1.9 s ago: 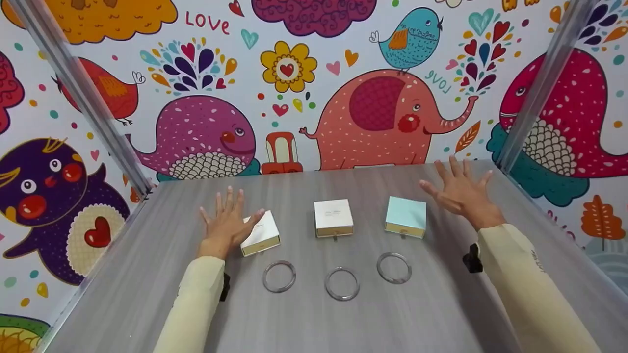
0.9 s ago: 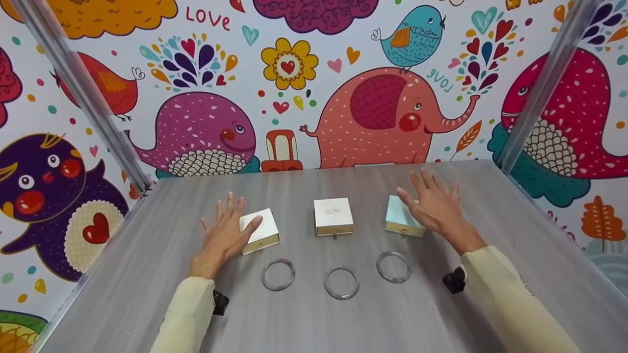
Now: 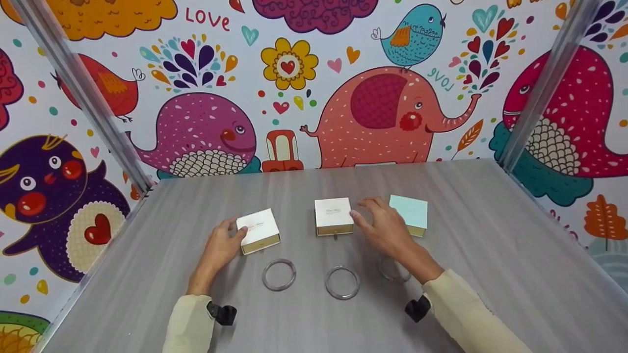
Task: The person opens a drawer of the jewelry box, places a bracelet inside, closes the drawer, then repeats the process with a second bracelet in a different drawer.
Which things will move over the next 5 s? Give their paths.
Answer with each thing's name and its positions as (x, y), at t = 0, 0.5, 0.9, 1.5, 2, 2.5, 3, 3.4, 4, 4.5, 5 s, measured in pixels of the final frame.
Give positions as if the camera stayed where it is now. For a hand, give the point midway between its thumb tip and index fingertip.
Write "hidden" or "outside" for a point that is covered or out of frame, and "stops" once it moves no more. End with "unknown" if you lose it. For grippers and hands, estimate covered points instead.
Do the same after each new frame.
right hand: (353, 214) (315, 233) (293, 241) (272, 245) (263, 246) (263, 249) (263, 252) (262, 254) (264, 257) stops

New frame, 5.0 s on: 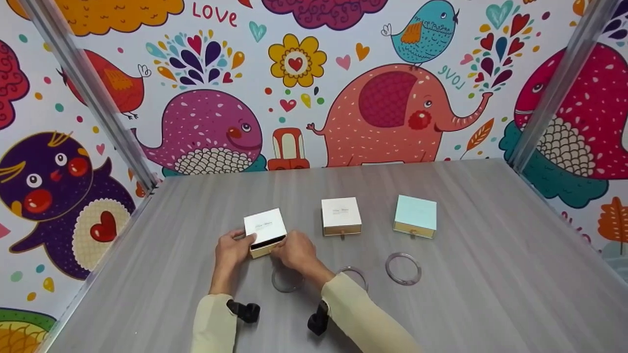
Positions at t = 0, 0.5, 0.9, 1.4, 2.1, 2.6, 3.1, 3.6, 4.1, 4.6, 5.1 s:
right hand: (274, 260) (277, 260) (276, 260) (277, 265) (277, 270) (278, 273) (279, 277) (279, 276) (292, 276) (305, 281) (307, 284)

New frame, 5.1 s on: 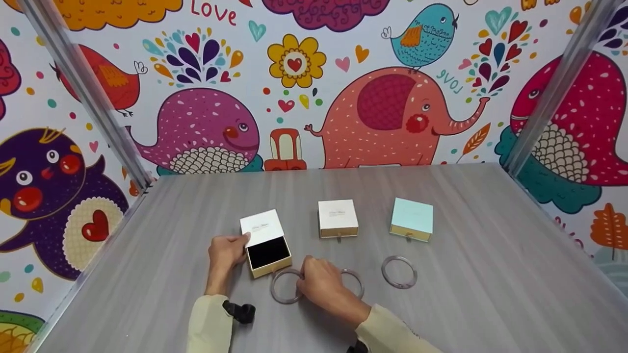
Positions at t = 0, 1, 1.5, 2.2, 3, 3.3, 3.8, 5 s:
translucent purple bangle bracelet: (287, 286) (291, 292) (285, 280) (275, 258) (268, 254) stops
right hand: (302, 286) (308, 289) (303, 276) (292, 259) (284, 251) (283, 251) (282, 250) (273, 248)

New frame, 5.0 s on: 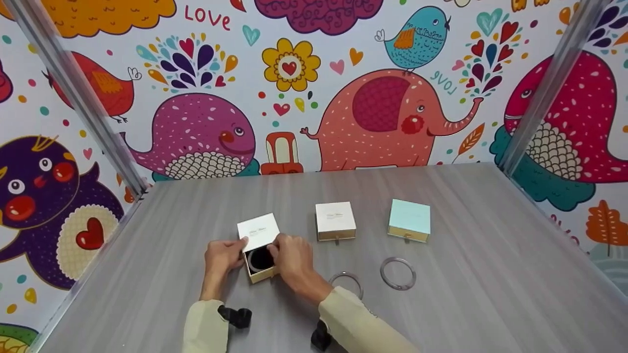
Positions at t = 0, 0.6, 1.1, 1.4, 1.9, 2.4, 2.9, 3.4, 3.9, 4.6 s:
right hand: (271, 252) (271, 274) (269, 285) (270, 286) (267, 286) (267, 285) (266, 281) (265, 278) (265, 274) (263, 269)

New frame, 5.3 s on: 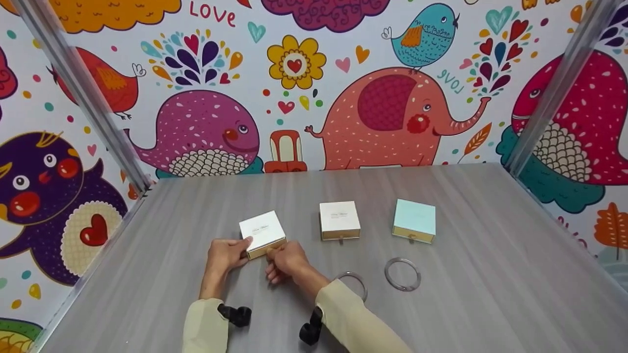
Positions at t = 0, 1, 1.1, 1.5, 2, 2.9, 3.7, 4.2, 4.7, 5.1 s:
left hand: (249, 248) (249, 246) (249, 247) (246, 247) (241, 242) (288, 226) (318, 217) (320, 220) stops
right hand: (266, 263) (266, 263) (266, 263) (268, 267) (272, 264) (319, 249) (341, 245) stops

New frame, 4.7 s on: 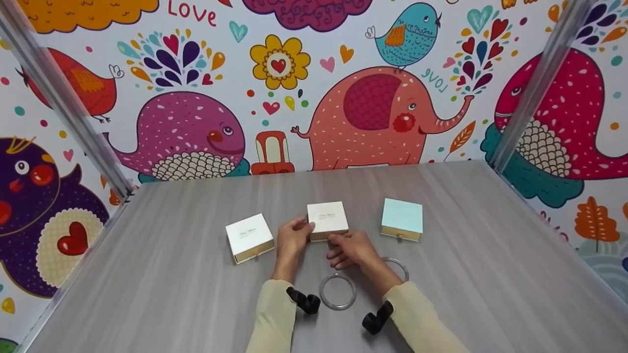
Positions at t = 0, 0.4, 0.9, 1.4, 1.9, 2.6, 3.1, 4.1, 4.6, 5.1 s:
right hand: (329, 246) (329, 246) (327, 248) (326, 250) (326, 253) (330, 258) (329, 260) (331, 270) stops

